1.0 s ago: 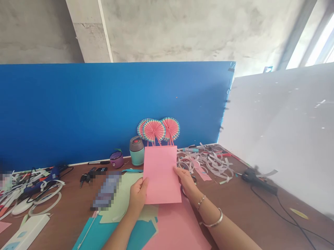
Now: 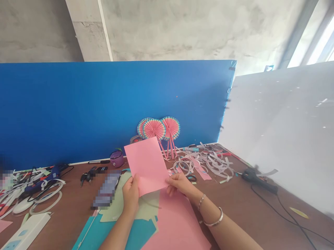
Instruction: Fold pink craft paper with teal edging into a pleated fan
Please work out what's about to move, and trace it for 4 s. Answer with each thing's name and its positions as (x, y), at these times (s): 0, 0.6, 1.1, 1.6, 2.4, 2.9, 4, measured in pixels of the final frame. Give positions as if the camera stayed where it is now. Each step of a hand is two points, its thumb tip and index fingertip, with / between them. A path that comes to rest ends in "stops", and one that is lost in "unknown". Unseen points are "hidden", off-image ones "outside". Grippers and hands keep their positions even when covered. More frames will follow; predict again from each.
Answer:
pink paper sheet: (148, 166) (148, 166) (161, 179) (161, 182) (163, 161) (161, 163) (162, 172)
left hand: (138, 174)/(142, 177) (139, 174)/(142, 177) (149, 179)/(153, 182) (150, 179)/(151, 184) (158, 183)/(159, 188) (156, 183)/(154, 190) (151, 182)/(151, 178)
right hand: (165, 179)/(170, 187) (167, 177)/(169, 186) (175, 167)/(177, 174) (175, 170)/(181, 176) (164, 177)/(164, 187) (190, 158)/(187, 162) (181, 171)/(184, 174)

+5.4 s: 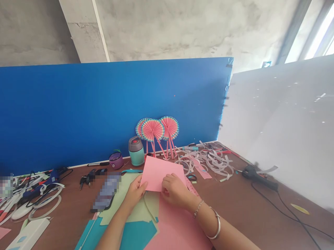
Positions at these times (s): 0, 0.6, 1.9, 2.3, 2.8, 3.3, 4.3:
pink paper sheet: (162, 174) (167, 185) (170, 183) stops
left hand: (151, 181)/(152, 176) (152, 183)/(151, 187) (159, 183)/(161, 193) (157, 181)/(158, 192) (158, 181)/(157, 189) (160, 183)/(160, 192) (160, 183)/(157, 194)
right hand: (168, 191)/(166, 194) (161, 189)/(159, 191) (158, 184)/(162, 190) (161, 183)/(160, 190) (159, 182)/(159, 188) (158, 184)/(161, 189) (159, 185)/(161, 189)

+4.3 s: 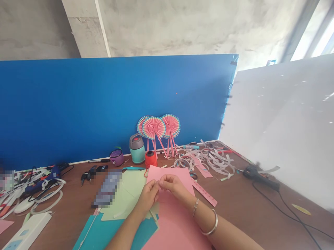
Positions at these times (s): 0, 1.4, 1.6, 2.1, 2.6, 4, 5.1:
pink paper sheet: (171, 183) (173, 186) (173, 185) (172, 191) (168, 189) (171, 186) (170, 197)
left hand: (160, 181)/(158, 191) (151, 185)/(151, 185) (150, 182)/(152, 185) (153, 183)/(153, 186) (152, 179)/(154, 174) (145, 197)/(156, 184) (143, 198)/(156, 185)
right hand: (159, 183)/(162, 187) (161, 184)/(164, 188) (163, 178)/(162, 183) (169, 175)/(168, 177) (171, 176)/(160, 168) (172, 197)/(163, 201) (178, 216)/(172, 232)

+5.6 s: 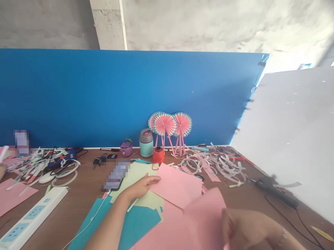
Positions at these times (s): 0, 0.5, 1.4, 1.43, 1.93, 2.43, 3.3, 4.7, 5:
pink paper sheet: (206, 219) (220, 189) (167, 192) (164, 201) (173, 198) (172, 200) (151, 188) (156, 207) (156, 207)
pink plastic ruler: (205, 190) (205, 190) (205, 190) (205, 190) (205, 190) (205, 190) (205, 190) (195, 173) (199, 181)
black-handled scissors: (199, 178) (199, 178) (199, 178) (199, 178) (199, 178) (199, 178) hidden hidden (184, 174)
left hand: (148, 191)/(162, 180) (156, 186)/(163, 177) (157, 176)/(154, 172) (157, 175)/(154, 172) (157, 173)/(158, 173) (154, 167)/(154, 166) (139, 170)/(142, 160) (158, 181)/(165, 181) (157, 180)/(164, 179)
right hand: outside (215, 156)/(212, 157) (181, 183)/(173, 191) (183, 180)/(174, 187) (179, 172)/(174, 173) (176, 180)/(174, 173) (202, 182)/(201, 185) (189, 170)/(185, 171) (193, 180)/(190, 179)

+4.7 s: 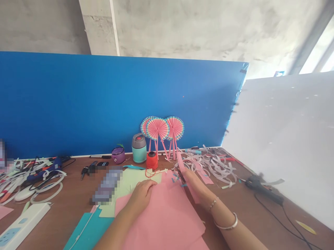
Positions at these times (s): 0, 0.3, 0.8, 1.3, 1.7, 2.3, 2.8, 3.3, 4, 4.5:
pink paper sheet: (149, 215) (149, 215) (149, 215) (149, 215) (149, 215) (149, 215) (149, 215) (151, 207) (161, 205) (167, 215)
pink plastic ruler: (187, 178) (191, 185) (189, 183) (189, 184) (189, 184) (189, 184) (189, 185) (192, 183) (190, 175) (183, 176)
left hand: (151, 187)/(158, 187) (150, 187)/(158, 186) (150, 189)/(160, 185) (151, 189)/(160, 187) (151, 189)/(160, 188) (151, 190)/(160, 189) (151, 189)/(160, 189) (145, 178)/(148, 171) (146, 185)/(147, 175) (149, 193)/(152, 177)
right hand: (182, 174)/(179, 175) (187, 184)/(184, 183) (190, 183)/(186, 184) (189, 182)/(182, 181) (189, 181)/(181, 180) (189, 181)/(183, 182) (190, 180)/(184, 182) (189, 183)/(188, 176) (191, 177)/(183, 173) (186, 176)/(183, 179)

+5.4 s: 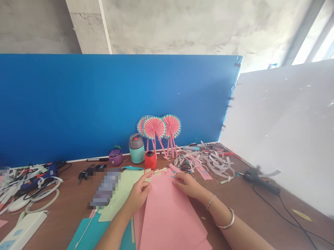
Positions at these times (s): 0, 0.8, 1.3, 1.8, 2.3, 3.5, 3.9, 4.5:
pink paper sheet: (166, 212) (169, 167) (164, 213) (165, 212) (164, 214) (163, 218) stops
black-handled scissors: (186, 167) (186, 167) (186, 167) (186, 167) (186, 167) (183, 166) (187, 159) (176, 174)
small light green paper piece: (128, 182) (128, 182) (128, 182) (128, 182) (128, 182) (128, 182) (134, 173) (138, 169)
left hand: (152, 184)/(153, 172) (157, 209)/(161, 199) (149, 186)/(153, 185) (156, 201)/(154, 186) (149, 193)/(156, 189) (139, 186)/(144, 184) (132, 175)/(135, 173) (129, 172)/(129, 165)
right hand: (175, 181)/(177, 186) (188, 165)/(189, 166) (184, 189)/(184, 187) unknown

